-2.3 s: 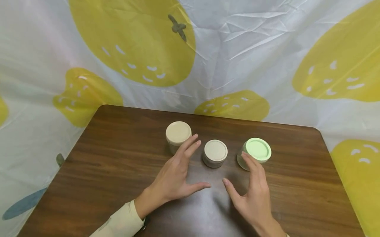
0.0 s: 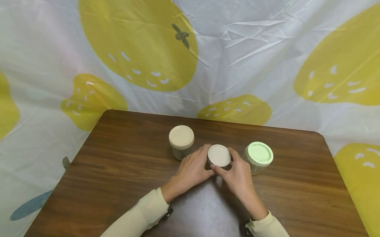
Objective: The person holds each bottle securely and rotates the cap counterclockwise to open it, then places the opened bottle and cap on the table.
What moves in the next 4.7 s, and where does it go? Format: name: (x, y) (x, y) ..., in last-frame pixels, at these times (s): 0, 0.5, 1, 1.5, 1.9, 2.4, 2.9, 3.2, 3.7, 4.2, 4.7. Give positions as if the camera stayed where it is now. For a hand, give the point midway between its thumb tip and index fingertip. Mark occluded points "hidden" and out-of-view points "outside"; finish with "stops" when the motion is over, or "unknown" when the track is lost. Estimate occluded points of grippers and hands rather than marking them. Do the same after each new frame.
small clear jar with dark contents: (217, 163) (215, 174) (211, 195) (207, 201) (209, 202) stops
off-white screw lid: (219, 156) (221, 169) (218, 193) (214, 201) (218, 202) (220, 198) stops
left hand: (214, 157) (219, 166) (222, 187) (216, 196) (219, 196) (221, 194) (222, 195) stops
right hand: (219, 156) (221, 167) (220, 188) (215, 195) (215, 193) (216, 190) (216, 190) (218, 194) (217, 195) (221, 181) (219, 192)

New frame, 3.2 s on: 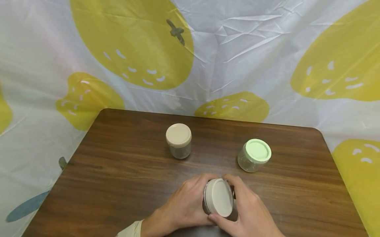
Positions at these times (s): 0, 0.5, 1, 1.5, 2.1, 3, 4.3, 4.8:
small clear jar with dark contents: (208, 198) (207, 199) (208, 198) (207, 198) (206, 195) (204, 194) stops
off-white screw lid: (219, 197) (218, 200) (218, 197) (216, 197) (215, 194) stops
left hand: (220, 194) (219, 196) (219, 194) (219, 196) (217, 190) (217, 189) (213, 190) (213, 189)
right hand: (216, 192) (215, 194) (219, 180) (217, 191) (211, 185) (210, 186) (214, 191) (213, 187)

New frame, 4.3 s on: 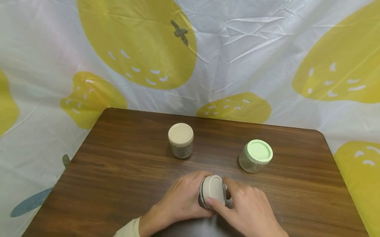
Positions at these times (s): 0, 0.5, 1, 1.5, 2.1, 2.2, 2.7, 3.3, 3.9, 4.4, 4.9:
small clear jar with dark contents: (204, 193) (203, 193) (204, 193) (204, 189) (207, 180) (208, 178) (210, 170) (212, 160) (217, 155) stops
off-white screw lid: (214, 192) (214, 192) (215, 193) (220, 192) (236, 186) (237, 186) (239, 182) (232, 183) (222, 183) stops
left hand: (215, 189) (214, 189) (215, 188) (214, 187) (216, 177) (216, 176) (216, 169) (218, 159) (221, 153) stops
right hand: (216, 190) (214, 187) (216, 188) (221, 188) (235, 181) (235, 180) (239, 178) (233, 181) (224, 181) stops

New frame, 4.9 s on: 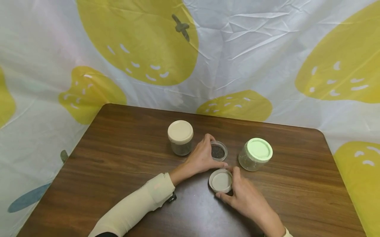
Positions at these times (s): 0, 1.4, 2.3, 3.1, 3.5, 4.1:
left hand: (221, 151) (221, 152) (236, 152) (253, 153) (246, 150) (245, 152)
right hand: (223, 179) (222, 178) (234, 177) (267, 157) (258, 150) (260, 146)

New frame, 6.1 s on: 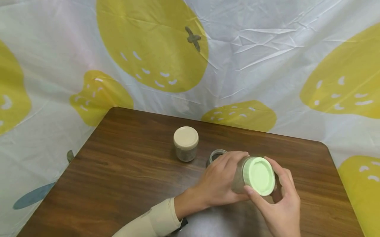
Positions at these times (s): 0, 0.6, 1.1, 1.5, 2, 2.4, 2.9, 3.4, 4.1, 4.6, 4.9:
clear jar with pale contents: (244, 178) (231, 183) (225, 185) (221, 187) (222, 189) (223, 191) (226, 192) (225, 190) (222, 190) stops
light green screw lid: (259, 176) (247, 183) (242, 186) (236, 188) (238, 189) (239, 191) (242, 193) (240, 190) (238, 191) stops
left hand: (249, 171) (239, 177) (234, 180) (228, 181) (228, 183) (228, 184) (230, 185) (228, 184) (227, 185) stops
right hand: (254, 170) (242, 176) (237, 179) (234, 179) (235, 179) (235, 179) (238, 182) (237, 181) (231, 181) (229, 183) (233, 181)

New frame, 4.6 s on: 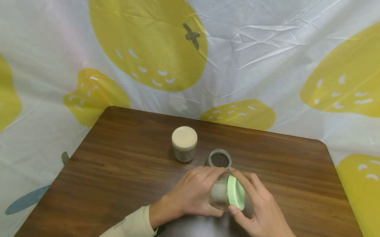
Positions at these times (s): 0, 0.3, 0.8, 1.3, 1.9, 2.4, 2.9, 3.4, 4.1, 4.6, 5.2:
clear jar with pale contents: (220, 192) (220, 191) (220, 192) (220, 190) (219, 190) (218, 190) (217, 188) (218, 189) (215, 188) stops
light green screw lid: (236, 193) (236, 192) (236, 193) (236, 191) (235, 192) (235, 192) (233, 190) (235, 189) (232, 188) stops
left hand: (226, 186) (225, 187) (225, 185) (225, 183) (225, 184) (224, 183) (222, 182) (225, 182) (222, 181) stops
right hand: (229, 185) (233, 182) (237, 188) (234, 188) (231, 186) (229, 185) (228, 183) (239, 178) (229, 181) stops

